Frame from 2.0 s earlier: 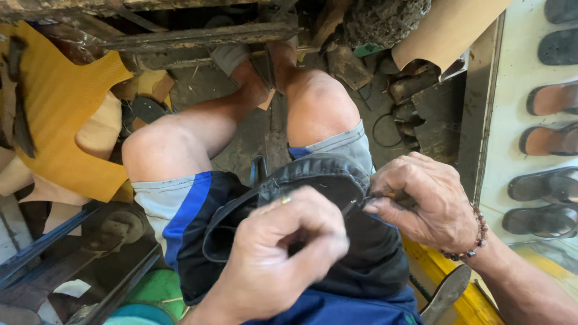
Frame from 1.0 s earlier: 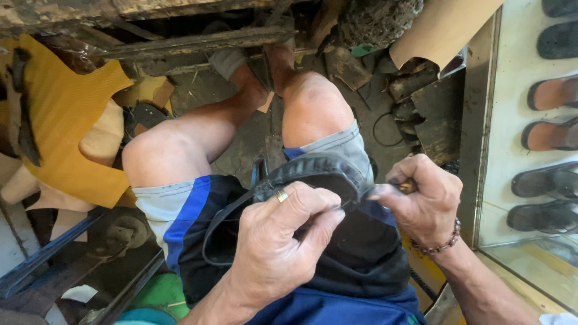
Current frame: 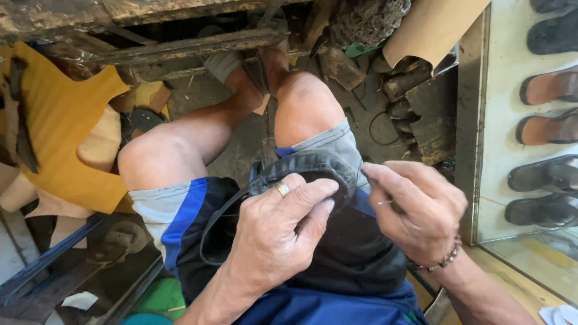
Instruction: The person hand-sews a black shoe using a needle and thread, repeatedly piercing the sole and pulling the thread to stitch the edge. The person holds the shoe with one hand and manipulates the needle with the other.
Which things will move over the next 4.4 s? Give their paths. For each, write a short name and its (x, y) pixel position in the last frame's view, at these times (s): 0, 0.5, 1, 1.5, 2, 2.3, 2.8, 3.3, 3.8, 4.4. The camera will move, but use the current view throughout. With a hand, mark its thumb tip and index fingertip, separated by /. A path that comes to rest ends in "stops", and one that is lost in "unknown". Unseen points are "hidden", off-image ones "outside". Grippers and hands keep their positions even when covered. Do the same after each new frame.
black leather shoe: (287, 190) (290, 199) (290, 199) (284, 201) (292, 200) (292, 200) (294, 199) (296, 197) stops
wooden-handled stitching awl: (394, 201) (387, 202) (381, 203) (375, 204) (417, 160) (404, 233) (388, 222) (388, 222) (387, 225) (391, 213)
thin sewing thread: (354, 185) (303, 204) (279, 231) (283, 239) (293, 223) (300, 213) (311, 194) stops
left hand: (328, 201)/(334, 185) (246, 220)/(266, 200) (228, 238)/(243, 233) (231, 267)/(241, 257) (256, 236)/(268, 221) (226, 248)/(246, 234) (253, 191)/(292, 170) (257, 191)/(299, 179) (256, 194)/(297, 181) (276, 201)/(318, 182)
right hand: (382, 174)/(367, 167) (468, 180)/(464, 170) (407, 192)/(413, 168) (328, 207)/(369, 211) (390, 182)/(411, 141) (387, 250)/(388, 205) (368, 227)/(366, 195) (371, 229)/(371, 200) (371, 235)/(370, 206) (379, 224)/(370, 188)

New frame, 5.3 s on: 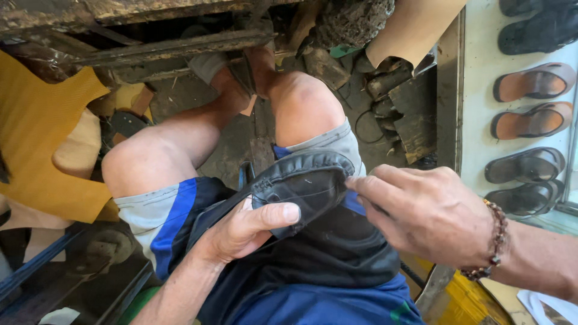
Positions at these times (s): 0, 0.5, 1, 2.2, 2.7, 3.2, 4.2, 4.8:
left hand: (296, 211)/(324, 184) (297, 211)/(323, 168) (299, 212)/(331, 165) (321, 206)/(314, 157) (321, 202)/(318, 153) (323, 198)/(315, 156) (320, 198)/(332, 200) (324, 195)/(330, 200)
right hand: (359, 204)/(353, 183) (355, 199)/(349, 193) (350, 198)/(352, 190) (382, 217)/(348, 203) (374, 209)/(345, 199) (375, 203)/(343, 199) (366, 211)/(350, 198) (364, 211)/(345, 195)

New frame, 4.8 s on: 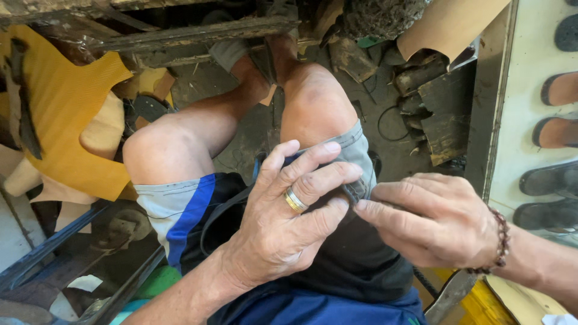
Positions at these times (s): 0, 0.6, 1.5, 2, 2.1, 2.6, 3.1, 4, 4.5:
wooden-handled stitching awl: (384, 209) (391, 208) (388, 215) (387, 204) (394, 210) (394, 207) (397, 207) (394, 207) (396, 198)
left hand: (335, 206)/(342, 210) (334, 200)/(342, 207) (336, 201)/(340, 211) (343, 201)/(343, 207) (337, 199)/(341, 207) (323, 209)/(337, 195) (336, 216)/(343, 205) (327, 230)/(353, 210) (326, 231)/(354, 218)
right hand: (379, 225)/(359, 205) (376, 225)/(369, 211) (367, 222)/(362, 212) (374, 220)/(372, 210) (367, 221)/(367, 209) (370, 219)/(375, 203) (370, 217)/(383, 203) (360, 215)/(384, 203) (363, 212)/(385, 191)

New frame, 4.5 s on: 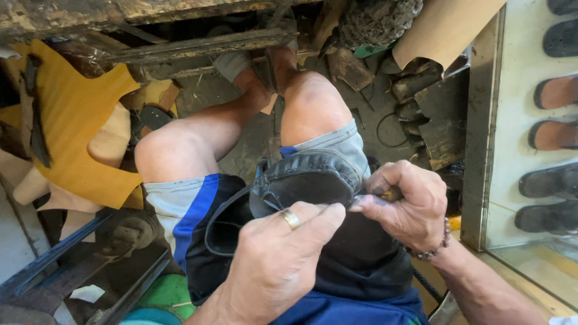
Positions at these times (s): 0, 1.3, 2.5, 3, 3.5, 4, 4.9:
black leather shoe: (291, 192) (294, 193) (295, 202) (291, 202) (296, 199) (303, 199) (308, 198)
wooden-handled stitching awl: (387, 195) (417, 196) hidden (384, 206) (388, 204) (422, 247) (402, 224)
thin sewing thread: (349, 208) (369, 191) (266, 222) (255, 236) hidden hidden hidden
left hand: (318, 222)/(344, 210) (335, 216)/(344, 203) (183, 231)/(207, 221) (187, 253)/(208, 248) (230, 269)/(239, 225) (276, 204)/(313, 175) (258, 205)/(312, 175)
right hand: (355, 209)/(377, 190) (402, 173)/(399, 182) (417, 190)/(420, 170) (332, 207)/(374, 212) (337, 219)/(375, 211) (403, 271)/(419, 213) (386, 232)/(388, 204)

